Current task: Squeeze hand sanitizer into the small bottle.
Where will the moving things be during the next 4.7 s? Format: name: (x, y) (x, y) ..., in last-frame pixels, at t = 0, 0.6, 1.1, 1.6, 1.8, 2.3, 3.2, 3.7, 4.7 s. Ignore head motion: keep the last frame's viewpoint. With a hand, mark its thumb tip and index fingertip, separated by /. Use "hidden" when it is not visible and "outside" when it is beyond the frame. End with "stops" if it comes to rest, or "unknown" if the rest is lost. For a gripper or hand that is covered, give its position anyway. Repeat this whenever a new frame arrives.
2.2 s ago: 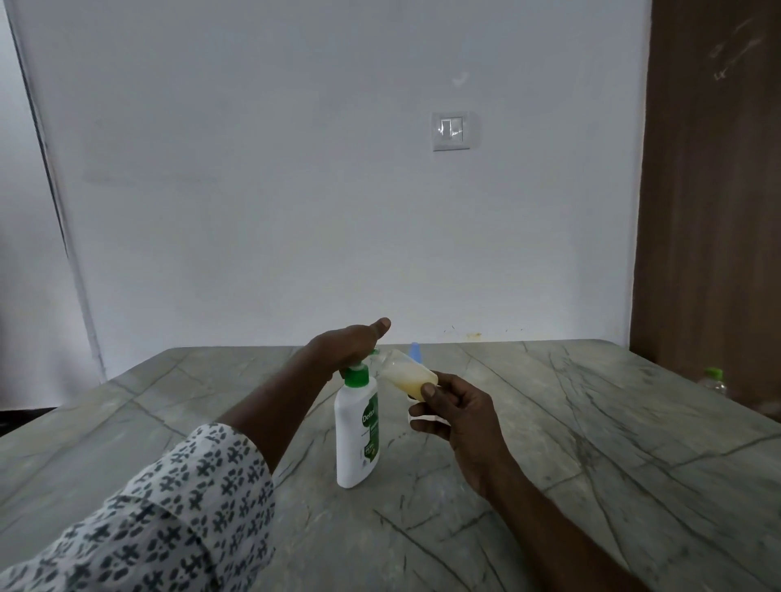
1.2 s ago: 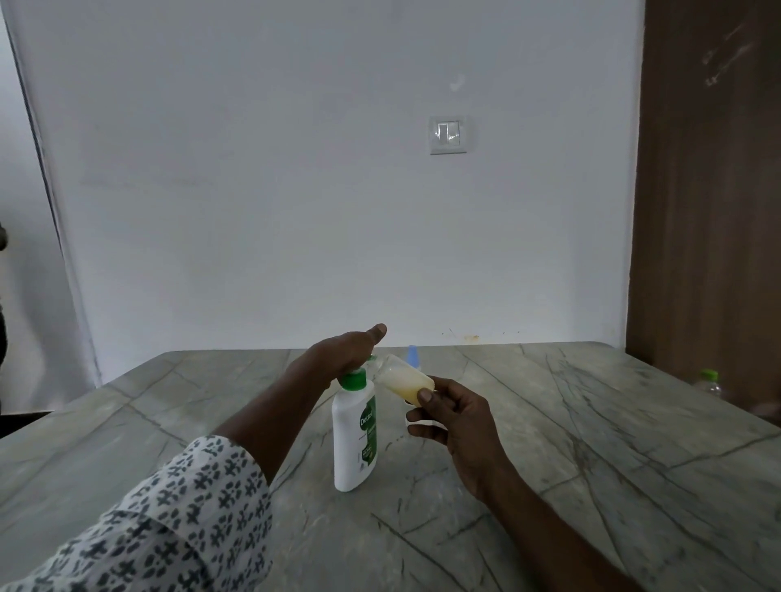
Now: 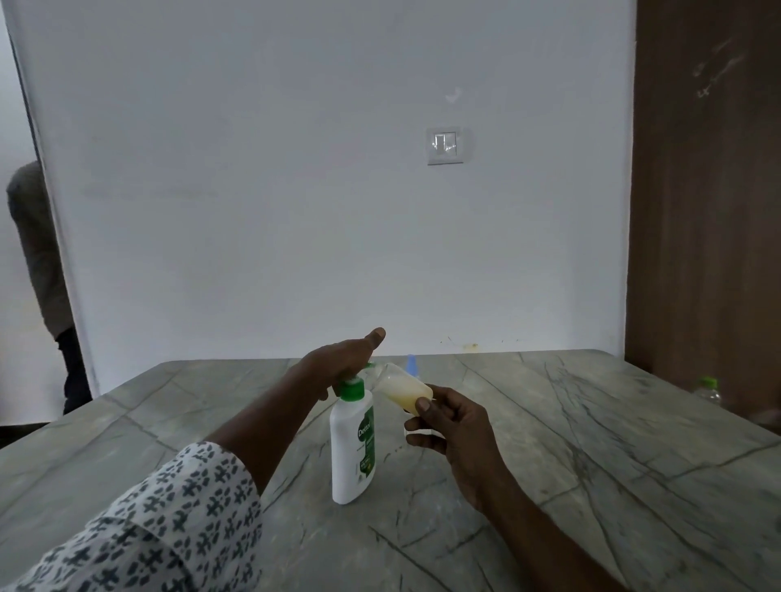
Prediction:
left hand: (383, 328)/(358, 356) (383, 336)/(359, 360) (382, 324)/(355, 352) (382, 344)/(360, 360) (384, 332)/(360, 354) (376, 333)/(354, 355) (380, 334)/(355, 359) (384, 324)/(359, 345) (384, 323)/(356, 348)

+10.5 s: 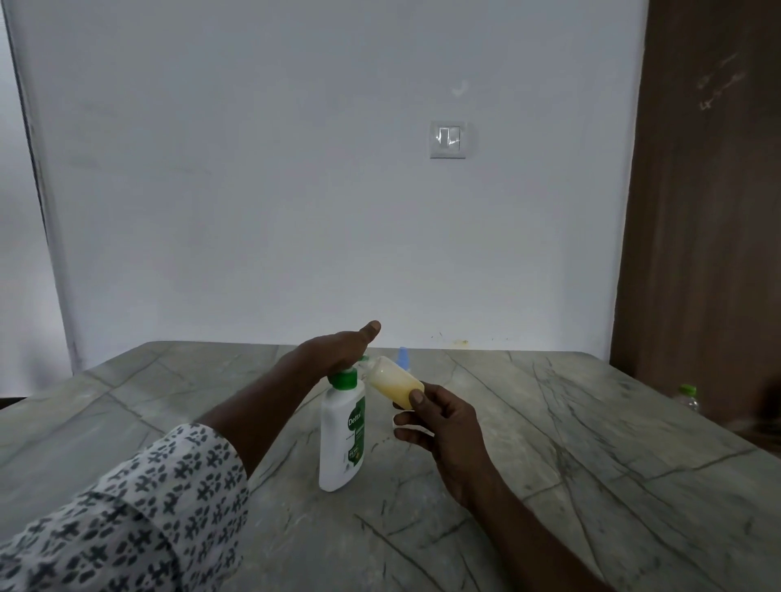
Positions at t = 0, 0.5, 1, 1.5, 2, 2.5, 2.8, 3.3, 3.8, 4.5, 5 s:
left hand: (377, 323)/(352, 345) (380, 315)/(352, 336) (380, 318)/(354, 341) (378, 317)/(352, 339) (381, 311)/(353, 337) (378, 321)/(350, 342) (381, 320)/(354, 343) (379, 315)/(353, 337) (375, 304)/(355, 332) (361, 290)/(356, 330) (345, 283)/(353, 322)
right hand: (413, 394)/(407, 386) (414, 390)/(407, 381) (414, 390)/(408, 382) (411, 390)/(405, 382) (412, 390)/(403, 383) (414, 390)/(405, 383) (415, 390)/(406, 382) (416, 383)/(410, 372) (408, 393)/(402, 382) (409, 398)/(393, 396) (408, 399)/(399, 391)

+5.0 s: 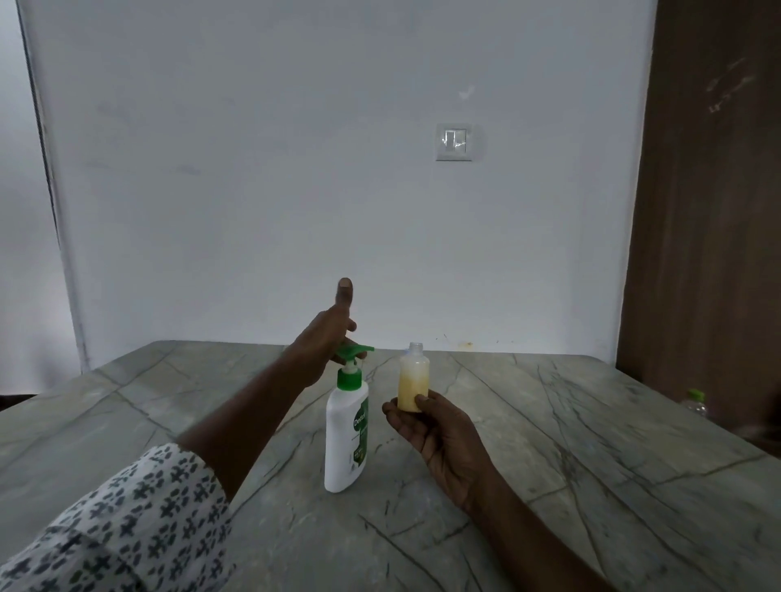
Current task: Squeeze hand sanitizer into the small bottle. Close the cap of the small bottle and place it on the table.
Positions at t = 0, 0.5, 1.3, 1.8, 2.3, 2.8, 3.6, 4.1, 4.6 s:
white sanitizer bottle with green pump: (347, 428) (348, 426) (319, 414) stops
small clear bottle of yellow liquid: (414, 380) (419, 385) (405, 425) (401, 443) (397, 433) (396, 436) stops
white spray cap with tube: hidden hidden hidden (431, 422) (427, 379) (422, 331) (399, 395) stops
left hand: (351, 285)/(359, 324) (387, 437)/(344, 392) (327, 390)/(287, 364) (389, 436)/(379, 417) (415, 449)/(389, 412) (413, 440)/(392, 418) (414, 440)/(394, 423) stops
right hand: (413, 402)/(405, 394) (411, 402)/(413, 389) (395, 447)/(402, 429) (431, 440)/(419, 408) (418, 423)/(409, 418) (423, 343)/(423, 319) (403, 409)/(396, 381) (387, 405)/(403, 406) (385, 416)/(411, 415)

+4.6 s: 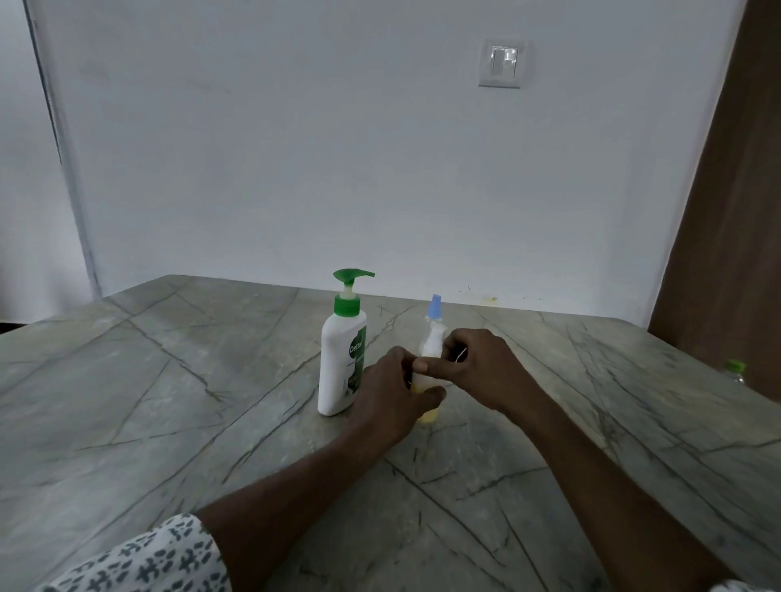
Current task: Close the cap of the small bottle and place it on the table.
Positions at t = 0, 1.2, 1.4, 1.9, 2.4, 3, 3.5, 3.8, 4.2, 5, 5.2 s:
small clear bottle of yellow liquid: (427, 388) (423, 387) (423, 389) (424, 387) (423, 385) (423, 386) (422, 386) (435, 372) (495, 336) (476, 338) (476, 338)
white spray cap with tube: (433, 341) (432, 341) (432, 343) (433, 342) (433, 341) (434, 342) (434, 342) (453, 335) (507, 307) (490, 308) hidden
left hand: (445, 389)/(421, 371) (447, 390)/(422, 372) (448, 390)/(423, 371) (447, 390)/(421, 373) (448, 391)/(421, 375) (448, 391)/(421, 374) (449, 390)/(422, 373) (461, 397)/(411, 346) (429, 376)/(425, 353) (440, 377)/(435, 356) (439, 372)/(435, 372)
right hand: (416, 360)/(442, 362) (424, 357)/(437, 354) (433, 347)/(427, 332) (428, 355)/(434, 343) (424, 357)/(438, 359) (427, 356)/(429, 349) (430, 358)/(441, 353) (448, 346)/(461, 348) (505, 320)/(526, 333) (496, 305)/(512, 294) (448, 317)/(457, 311)

